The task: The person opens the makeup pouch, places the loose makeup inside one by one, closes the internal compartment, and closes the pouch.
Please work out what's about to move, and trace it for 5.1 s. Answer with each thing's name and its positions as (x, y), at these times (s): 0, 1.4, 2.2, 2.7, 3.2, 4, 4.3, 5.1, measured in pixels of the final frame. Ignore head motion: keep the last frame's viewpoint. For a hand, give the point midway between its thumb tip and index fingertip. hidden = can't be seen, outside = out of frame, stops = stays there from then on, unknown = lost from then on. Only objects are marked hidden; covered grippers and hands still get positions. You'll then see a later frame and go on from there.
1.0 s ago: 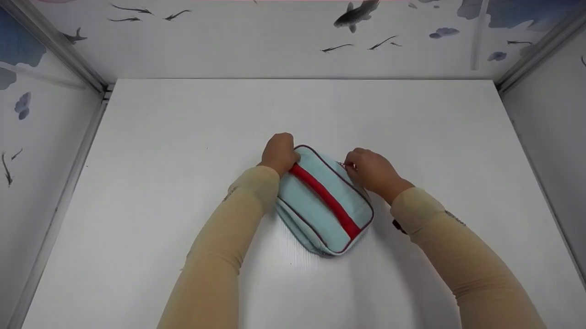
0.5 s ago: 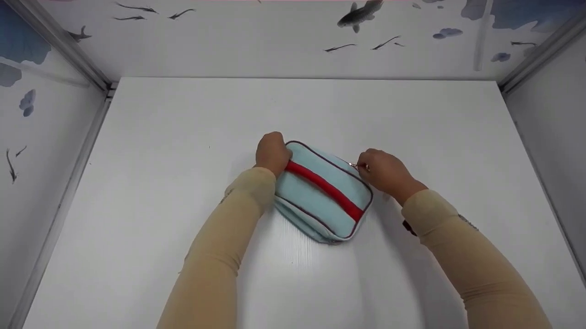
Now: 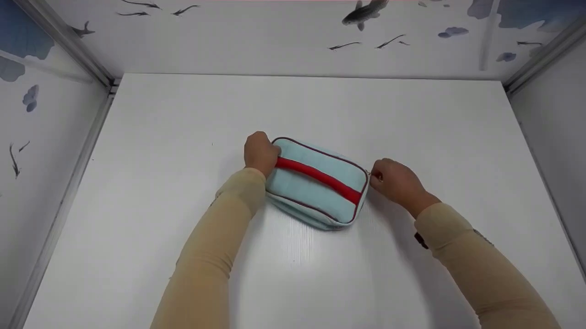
light blue makeup pouch with red handle: (318, 182) (310, 187) (304, 191) (305, 195) (303, 187) (299, 176) (298, 177) (306, 187)
left hand: (280, 148) (319, 152) (327, 160) (320, 167) (309, 156) (293, 143) (293, 143) (290, 159)
right hand: (375, 180) (360, 171) (355, 170) (352, 169) (356, 170) (355, 181) (352, 185) (353, 170)

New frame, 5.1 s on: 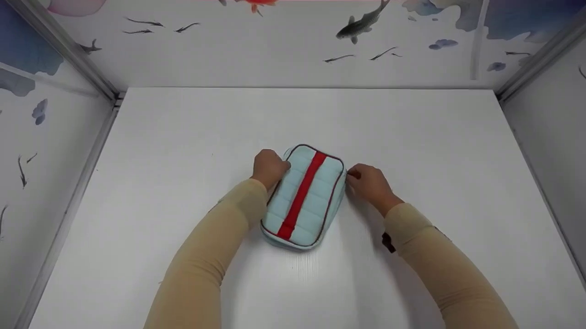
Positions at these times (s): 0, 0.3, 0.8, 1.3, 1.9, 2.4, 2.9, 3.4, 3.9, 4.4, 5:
light blue makeup pouch with red handle: (304, 195) (305, 198) (305, 198) (306, 204) (309, 206) (314, 202) (314, 200) (314, 200) (314, 200) (314, 199) (311, 192)
left hand: (288, 167) (286, 170) (283, 185) (283, 196) (286, 210) (298, 216) (272, 200) (266, 163) (280, 161) (286, 163) (276, 165)
right hand: (350, 178) (349, 177) (348, 197) (339, 203) (337, 191) (332, 182) (341, 174) (374, 212) (359, 234) (357, 232) (361, 209)

